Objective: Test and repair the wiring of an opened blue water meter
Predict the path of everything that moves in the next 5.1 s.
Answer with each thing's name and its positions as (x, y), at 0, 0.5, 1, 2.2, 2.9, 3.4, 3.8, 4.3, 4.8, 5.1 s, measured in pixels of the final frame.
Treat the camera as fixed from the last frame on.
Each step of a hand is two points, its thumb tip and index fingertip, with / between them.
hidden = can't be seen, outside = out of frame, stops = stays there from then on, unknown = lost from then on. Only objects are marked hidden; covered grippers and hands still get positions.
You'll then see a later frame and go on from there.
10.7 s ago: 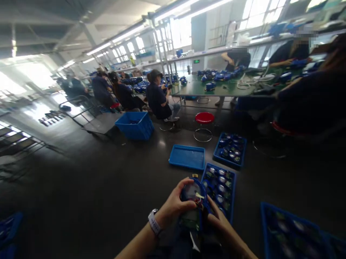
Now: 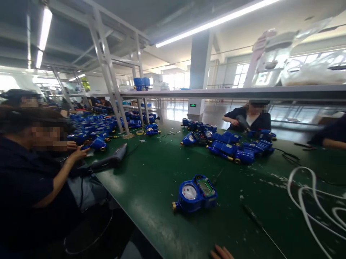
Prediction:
opened blue water meter: (196, 194) (196, 194) (197, 196) (204, 212) (205, 207) (195, 204) (196, 205) (193, 212) stops

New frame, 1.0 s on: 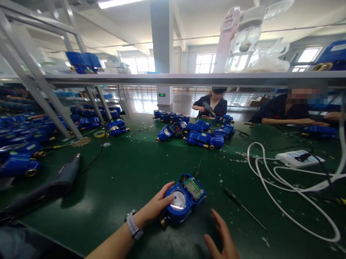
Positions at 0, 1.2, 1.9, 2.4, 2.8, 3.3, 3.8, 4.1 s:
opened blue water meter: (184, 198) (195, 214) (195, 210) (185, 212) (187, 212) (185, 221) (182, 225) (184, 223)
left hand: (174, 196)/(175, 183) (177, 211)/(181, 196) (205, 232)/(204, 185) (191, 228)/(192, 183) (192, 231)/(197, 187) (184, 240)/(195, 199) (190, 252)/(202, 199) (189, 246)/(196, 192)
right hand: (204, 227)/(209, 207) (199, 210)/(211, 199) (207, 226)/(209, 204) (202, 233)/(204, 209) (192, 236)/(204, 202) (187, 250)/(200, 200) (185, 251)/(197, 205) (184, 251)/(197, 204)

